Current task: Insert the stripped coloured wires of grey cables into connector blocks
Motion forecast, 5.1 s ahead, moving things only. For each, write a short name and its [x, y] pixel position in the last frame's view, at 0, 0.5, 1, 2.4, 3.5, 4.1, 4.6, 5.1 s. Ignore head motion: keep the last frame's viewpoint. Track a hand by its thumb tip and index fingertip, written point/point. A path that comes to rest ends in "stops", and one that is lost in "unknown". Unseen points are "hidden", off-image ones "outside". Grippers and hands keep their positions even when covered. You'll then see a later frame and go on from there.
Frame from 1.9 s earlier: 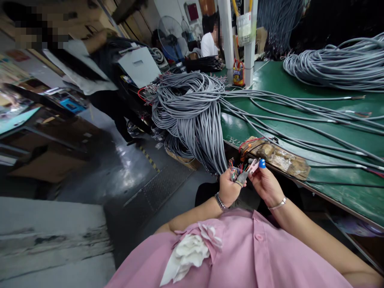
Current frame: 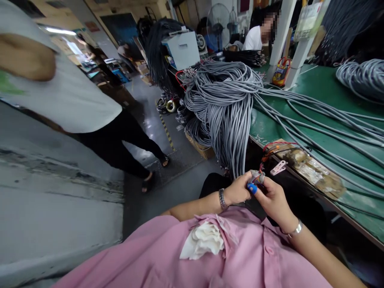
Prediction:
grey cables with stripped coloured wire ends: [252, 181] [238, 177] [270, 190] [250, 178] [254, 179] [253, 182] [252, 181] [258, 177]
left hand: [260, 195]/[263, 178] [237, 168]/[240, 167] [272, 194]/[271, 196] [260, 177]/[258, 185] [262, 182]/[257, 190] [263, 186]/[255, 194] [261, 182]/[255, 191] [268, 181]/[264, 186]
right hand: [252, 187]/[249, 181] [276, 197]/[272, 194] [280, 188]/[278, 189] [264, 190]/[265, 193] [266, 179]/[265, 182] [274, 175]/[270, 181] [265, 180]/[265, 185] [289, 169]/[276, 173]

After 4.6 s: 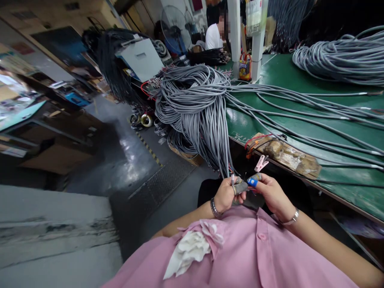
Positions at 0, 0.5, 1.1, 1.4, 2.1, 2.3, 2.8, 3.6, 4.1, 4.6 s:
grey cables with stripped coloured wire ends: [239, 184] [244, 178] [246, 176] [245, 179] [243, 177] stops
left hand: [247, 183]/[244, 193] [254, 180]/[252, 186] [256, 178]/[254, 183] [254, 181]/[251, 188] [254, 177]/[250, 184] [253, 177]/[250, 185] [250, 178]/[246, 185] [253, 175]/[250, 183] stops
right hand: [251, 180]/[253, 184] [269, 163]/[259, 169] [269, 157]/[257, 161] [274, 157]/[259, 163] [266, 158]/[257, 161] [267, 158]/[258, 162] [267, 161]/[260, 165] [271, 157]/[259, 162] stops

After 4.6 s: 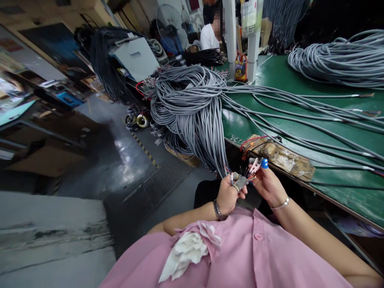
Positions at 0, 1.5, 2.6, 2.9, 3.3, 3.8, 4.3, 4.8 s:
grey cables with stripped coloured wire ends: [236, 180] [237, 187] [234, 187] [238, 188] [235, 184] [240, 181] [239, 183] [244, 188]
left hand: [246, 178]/[243, 185] [248, 191]/[247, 201] [243, 188]/[241, 198] [248, 189]/[243, 197] [245, 183]/[244, 194] [250, 179]/[249, 187] [248, 183]/[247, 190] [253, 193]/[249, 199]
right hand: [264, 161]/[255, 164] [248, 185]/[249, 186] [252, 180]/[246, 184] [252, 184]/[248, 187] [260, 176]/[253, 184] [265, 161]/[253, 170] [267, 164]/[253, 173] [254, 185]/[251, 186]

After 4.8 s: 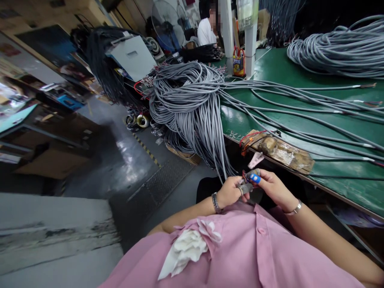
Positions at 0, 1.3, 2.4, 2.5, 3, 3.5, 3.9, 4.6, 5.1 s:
grey cables with stripped coloured wire ends: [244, 182] [233, 178] [238, 174] [239, 173] [240, 173] [238, 175] [236, 177] [239, 174] [240, 178]
left hand: [253, 187]/[249, 193] [241, 175]/[240, 183] [247, 176]/[248, 181] [249, 175]/[249, 181] [249, 175]/[248, 181] [247, 177]/[247, 182] [245, 177]/[244, 183] [249, 173]/[248, 180] [249, 177]/[247, 183]
right hand: [253, 179]/[251, 180] [246, 177]/[250, 180] [264, 158]/[253, 166] [265, 157]/[253, 166] [265, 155]/[254, 163] [268, 154]/[256, 161] [262, 157]/[255, 160] [265, 154]/[254, 159] [270, 155]/[254, 161]

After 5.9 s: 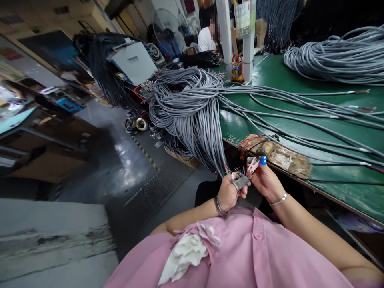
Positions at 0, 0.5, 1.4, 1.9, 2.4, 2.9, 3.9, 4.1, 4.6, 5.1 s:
left hand: [247, 178]/[246, 184] [244, 180]/[243, 186] [245, 185]/[243, 192] [244, 185]/[242, 192] [243, 179]/[242, 185] [246, 176]/[245, 183] [249, 190]/[245, 196] [243, 184]/[242, 191] [238, 179]/[238, 184] [243, 175]/[243, 182]
right hand: [263, 158]/[252, 163] [259, 160]/[251, 163] [246, 183]/[247, 185] [254, 174]/[256, 176] [264, 162]/[254, 170] [263, 158]/[254, 163] [246, 185]/[245, 186] [248, 186]/[247, 183] [247, 181]/[248, 184] [259, 164]/[252, 171]

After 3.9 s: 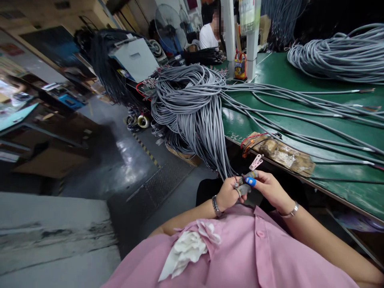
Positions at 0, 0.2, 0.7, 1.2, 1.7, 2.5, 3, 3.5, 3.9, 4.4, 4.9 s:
grey cables with stripped coloured wire ends: [241, 182] [237, 181] [234, 178] [237, 175] [239, 176] [240, 176] [235, 176] [238, 173] [236, 178] [240, 174] [242, 177]
left hand: [252, 187]/[248, 193] [246, 181]/[244, 188] [241, 176]/[241, 182] [246, 172]/[246, 179] [248, 174]/[246, 181] [248, 173]/[247, 181] [244, 174]/[243, 180] [246, 171]/[245, 177] [245, 175]/[243, 180] [247, 173]/[244, 177] [250, 176]/[246, 178]
right hand: [249, 182]/[248, 183] [251, 183]/[250, 180] [250, 179]/[251, 181] [262, 162]/[255, 169] [264, 157]/[254, 164] [263, 158]/[255, 161] [261, 159]/[254, 162] [264, 157]/[255, 161] [270, 157]/[255, 163] [262, 159]/[257, 164] [262, 160]/[257, 162]

